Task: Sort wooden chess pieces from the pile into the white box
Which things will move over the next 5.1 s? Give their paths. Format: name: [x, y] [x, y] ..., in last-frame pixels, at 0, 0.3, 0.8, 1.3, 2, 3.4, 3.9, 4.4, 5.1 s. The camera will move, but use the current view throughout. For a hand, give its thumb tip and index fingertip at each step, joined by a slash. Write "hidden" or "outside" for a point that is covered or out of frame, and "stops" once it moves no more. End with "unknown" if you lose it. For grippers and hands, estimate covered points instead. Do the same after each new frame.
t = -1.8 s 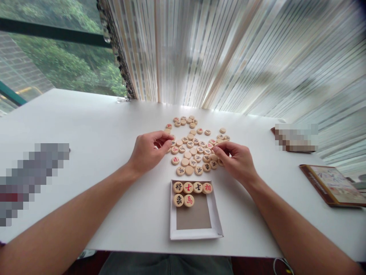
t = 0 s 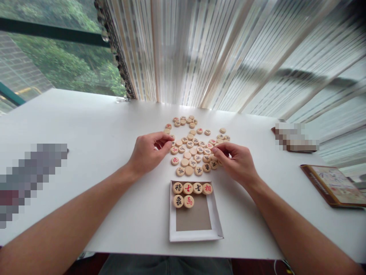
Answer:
left hand: [173, 142]/[174, 141] [173, 143]/[174, 141] [173, 143]/[175, 141] [173, 143]/[175, 141] [172, 143]/[174, 141] [173, 142]/[174, 141] [173, 137]/[175, 135] [169, 95]/[174, 93] [189, 142]/[189, 140]

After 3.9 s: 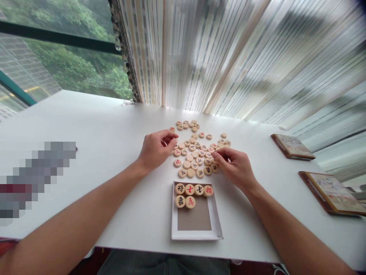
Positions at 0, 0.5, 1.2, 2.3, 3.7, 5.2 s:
left hand: [177, 140]/[178, 138] [175, 101]/[179, 99] [192, 145]/[192, 144] [188, 141]/[190, 142] [182, 137]/[188, 137] [182, 137]/[188, 138]

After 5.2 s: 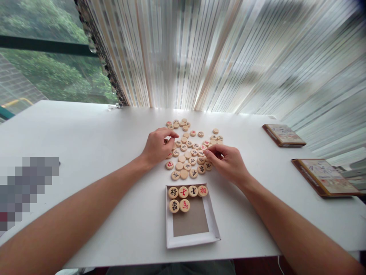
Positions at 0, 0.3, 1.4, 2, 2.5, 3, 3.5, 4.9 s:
round wooden chess piece with black horse character: [176, 154] [176, 154] [176, 154] [176, 151] [184, 146] [193, 157] [197, 165] hidden
left hand: [173, 138]/[178, 138] [173, 139]/[178, 138] [174, 151]/[178, 151] [178, 155]/[180, 154] [189, 151]/[184, 147] [199, 160]/[195, 153] [205, 165]/[198, 161] [202, 171]/[202, 165]
right hand: [204, 152]/[205, 157] [204, 152]/[205, 157] [205, 152]/[205, 157] [204, 152]/[205, 158] [204, 152]/[204, 157] [197, 159]/[196, 163] [196, 164]/[198, 166] [196, 173]/[198, 164]

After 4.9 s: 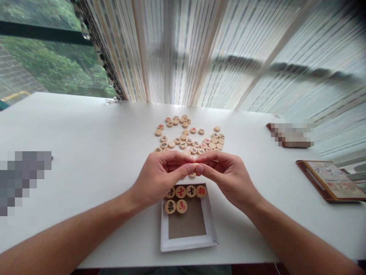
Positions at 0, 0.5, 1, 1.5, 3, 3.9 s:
left hand: [200, 171]/[201, 164] [198, 164]/[198, 154] [200, 172]/[200, 155] [200, 175]/[202, 160] [198, 176]/[207, 166] [197, 172]/[200, 159]
right hand: [193, 173]/[197, 163] [199, 163]/[195, 156] [198, 163]/[193, 157] [192, 176]/[195, 162] [196, 172]/[196, 173] [195, 177]/[192, 160]

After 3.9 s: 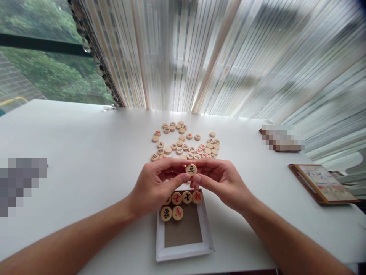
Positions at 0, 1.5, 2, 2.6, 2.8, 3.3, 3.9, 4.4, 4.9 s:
round wooden chess piece with black horse character: [191, 170] [190, 168] [190, 171] [191, 173] [194, 178] [193, 178] [194, 179] [193, 178] [192, 175]
left hand: [192, 179]/[195, 166] [190, 177]/[190, 165] [191, 177]/[190, 169] [194, 182]/[196, 168] [194, 185]/[198, 174] [195, 185]/[197, 173] [191, 185]/[196, 174] [193, 185]/[196, 172] [191, 182]/[193, 172]
right hand: [190, 183]/[187, 167] [189, 180]/[188, 164] [189, 178]/[187, 175] [188, 182]/[189, 180] [186, 191]/[191, 182] [193, 173]/[192, 183] [187, 190]/[192, 183] [188, 183]/[189, 183] [190, 182]/[187, 177]

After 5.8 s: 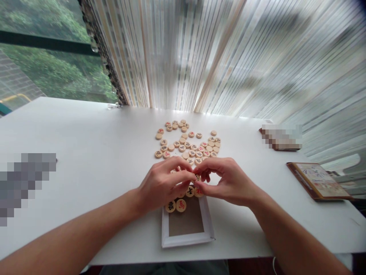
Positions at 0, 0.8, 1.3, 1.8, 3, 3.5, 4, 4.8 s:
round wooden chess piece with black horse character: [198, 178] [194, 215] [190, 206] stops
round wooden chess piece with black character: [182, 148] [182, 148] [182, 148] [182, 148] [183, 147] [188, 147] [185, 154] [189, 160]
left hand: [190, 178]/[194, 181] [176, 163]/[188, 165] [176, 163]/[187, 165] [175, 163]/[187, 164] [158, 141]/[165, 139] [163, 143]/[168, 143] [185, 160]/[185, 154] [190, 162]/[191, 158]
right hand: [194, 184]/[193, 178] [197, 217]/[193, 219] [192, 210]/[189, 214] [192, 208]/[188, 210] [182, 150]/[183, 150] [181, 151]/[188, 150] [184, 157]/[186, 154] [190, 164]/[190, 158]

